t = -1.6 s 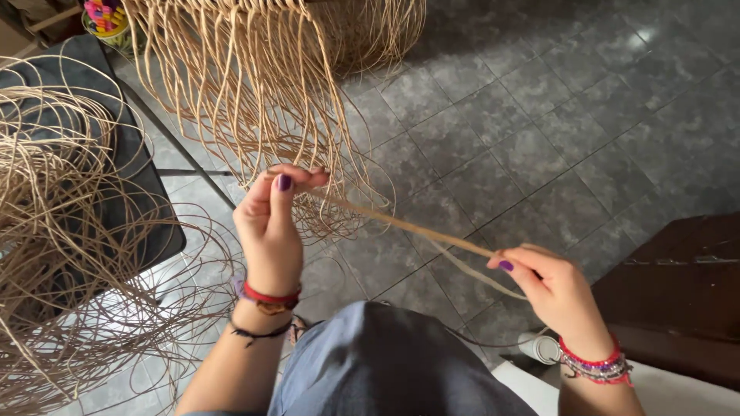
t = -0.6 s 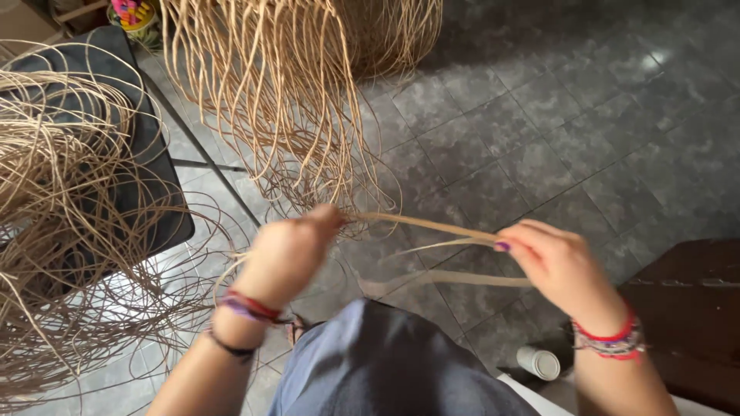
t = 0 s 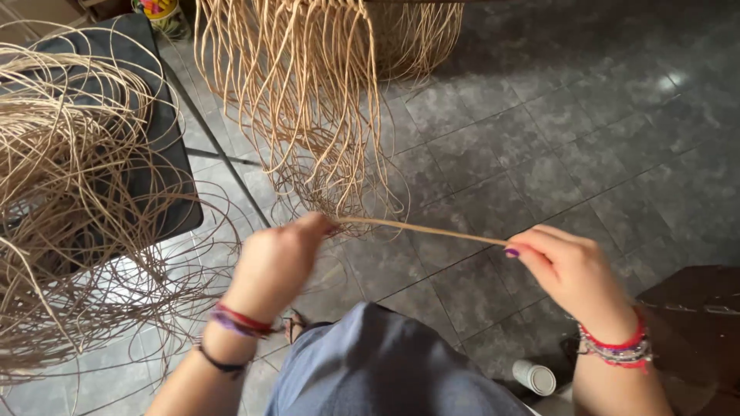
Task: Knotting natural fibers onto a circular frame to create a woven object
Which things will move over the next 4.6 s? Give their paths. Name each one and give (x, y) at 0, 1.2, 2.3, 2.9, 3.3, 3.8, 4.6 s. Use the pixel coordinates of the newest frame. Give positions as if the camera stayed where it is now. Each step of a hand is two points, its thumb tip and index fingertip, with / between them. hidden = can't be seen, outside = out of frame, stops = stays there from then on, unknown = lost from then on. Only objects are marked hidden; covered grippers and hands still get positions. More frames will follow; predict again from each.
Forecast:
long tan fiber strand: (422, 229) (432, 230) (411, 45) (445, 58) (464, 18) (456, 41) (471, 44)
left hand: (323, 248)/(334, 237) (354, 228)/(359, 229) (351, 97)/(363, 110) (443, 88)/(442, 110) (482, 22)/(481, 22) (422, 26)/(439, 18) (351, 65)/(341, 90)
right hand: (512, 255)/(506, 255) (497, 239)/(487, 253) (507, 36)/(482, 31) (472, 70)/(469, 41) (468, 93)/(471, 99) (475, 92)/(460, 100) (480, 89)/(465, 113)

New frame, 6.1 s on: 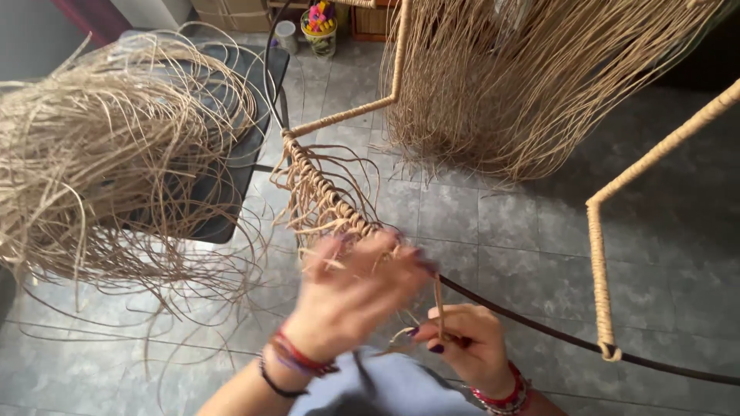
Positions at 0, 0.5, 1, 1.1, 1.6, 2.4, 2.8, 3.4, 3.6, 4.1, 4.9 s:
long tan fiber strand: (439, 303) (395, 265) (373, 294) (368, 290) (388, 269) (381, 289) (375, 282) (385, 270) (386, 273) (406, 247) hidden
left hand: (387, 289)/(421, 269) (331, 346)/(376, 319) (254, 182)/(298, 244) (250, 155)/(289, 215) (298, 120)/(331, 177) (316, 260)/(319, 304) (354, 282)/(375, 283) (374, 275)/(384, 294) (376, 273)/(379, 297) (390, 257)/(399, 246) (218, 290)/(230, 277)
right hand: (433, 344)/(419, 337) (401, 333)/(394, 307) (392, 334)/(391, 308) (392, 329)/(385, 312) (399, 333)/(388, 328) (408, 284)/(390, 258) (398, 280)/(381, 252) (400, 283)/(401, 264) (400, 286)/(412, 269) (424, 259)/(430, 242) (265, 315)/(252, 299)

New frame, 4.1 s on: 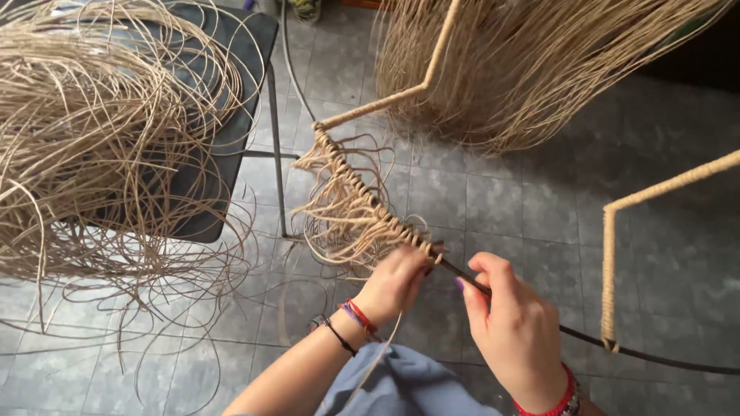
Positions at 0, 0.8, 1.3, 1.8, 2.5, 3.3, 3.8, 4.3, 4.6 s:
long tan fiber strand: hidden hidden hidden (212, 212) (124, 224) (67, 218) (76, 222) (77, 232) (104, 295)
left hand: (417, 270)/(427, 259) (239, 328)/(255, 315) (57, 297)/(62, 276) (139, 251)/(148, 235) (85, 172)/(95, 164) (149, 238)/(149, 239) outside outside (38, 241)/(86, 238)
right hand: (469, 284)/(476, 267) (291, 349)/(276, 331) (162, 289)/(151, 263) (223, 227)/(216, 211) (143, 233)/(150, 236) (102, 216)/(119, 197) (148, 225)/(153, 241) (163, 247)/(170, 247) (170, 278)/(157, 261)

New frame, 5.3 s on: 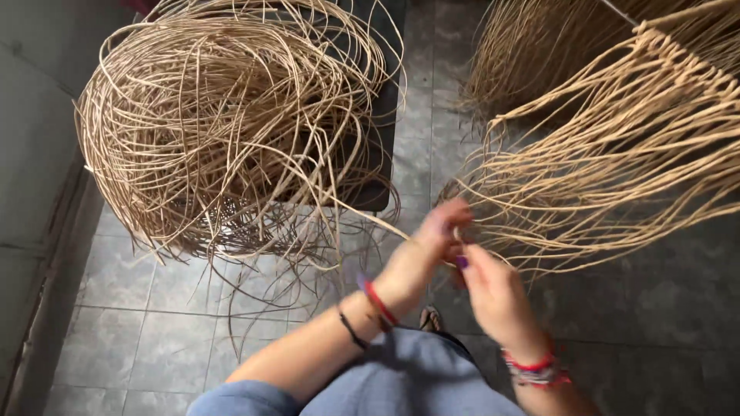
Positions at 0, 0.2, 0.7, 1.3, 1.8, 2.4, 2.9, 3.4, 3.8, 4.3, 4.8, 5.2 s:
long tan fiber strand: (399, 233) (442, 256) (469, 254) (539, 301) (626, 339) outside outside outside (723, 322) (709, 319) (699, 329) (693, 336)
left hand: (434, 219)/(459, 201) (399, 207)/(418, 192) (415, 215)/(429, 228) (532, 264)/(539, 288) (626, 286)/(627, 304) outside outside (658, 314)/(653, 289) (604, 295)/(608, 297) (617, 301)/(620, 297) (624, 322)/(628, 318) (669, 349)/(663, 334)
right hand: (469, 261)/(455, 265) (487, 278)/(471, 278) (530, 288)/(511, 292) (564, 308)/(546, 301) (658, 358)/(630, 351) outside/(739, 375) outside outside outside outside outside/(736, 356) (712, 343)/(704, 350)

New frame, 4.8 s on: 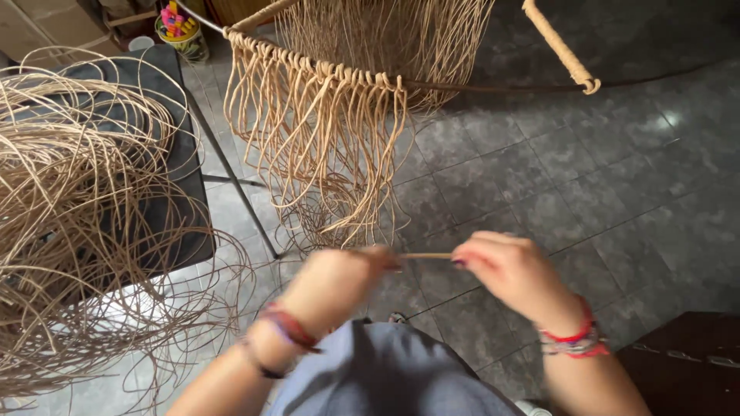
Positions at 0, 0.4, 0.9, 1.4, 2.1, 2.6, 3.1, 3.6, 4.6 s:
long tan fiber strand: (425, 255) (425, 264) (419, 246) (435, 209) (439, 116) (474, 119) (487, 138) (483, 126) (464, 136)
left hand: (374, 277)/(380, 271) (413, 283)/(408, 272) (362, 246)/(357, 246) (376, 223)/(363, 226) (441, 145)/(433, 107) (482, 200)/(492, 199) (466, 105)/(465, 74) (379, 153)/(381, 165) (343, 112)/(351, 120)
right hand: (460, 260)/(454, 265) (436, 263)/(434, 272) (481, 260)/(473, 266) (509, 204)/(499, 208) (454, 103)/(444, 96) (501, 173)/(456, 155) (498, 171)/(497, 156) (493, 150)/(486, 167) (481, 158)/(462, 164)

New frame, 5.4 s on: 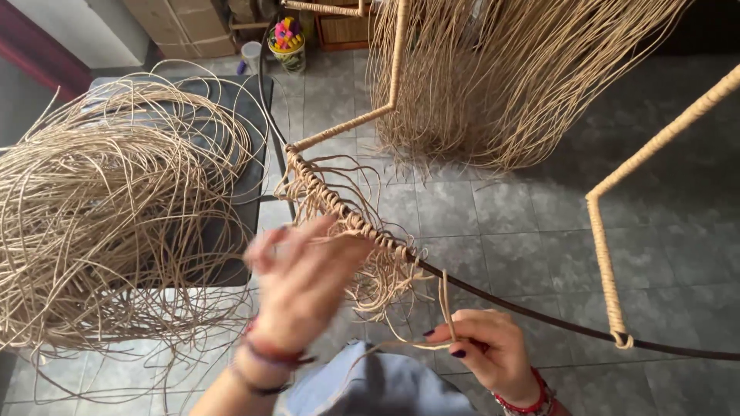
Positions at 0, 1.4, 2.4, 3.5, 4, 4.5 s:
long tan fiber strand: (446, 306) (428, 308) (407, 297) (470, 254) hidden hidden
left hand: (365, 257)/(375, 252) (363, 172)/(368, 226) (358, 288)/(356, 325) (418, 381)/(441, 342) (199, 356)/(206, 344) (176, 294)/(179, 272)
right hand: (453, 343)/(432, 340) (446, 361)/(439, 343) (436, 291)/(439, 287) (451, 357)/(445, 326) (259, 362)/(241, 350) (263, 260)/(257, 241)

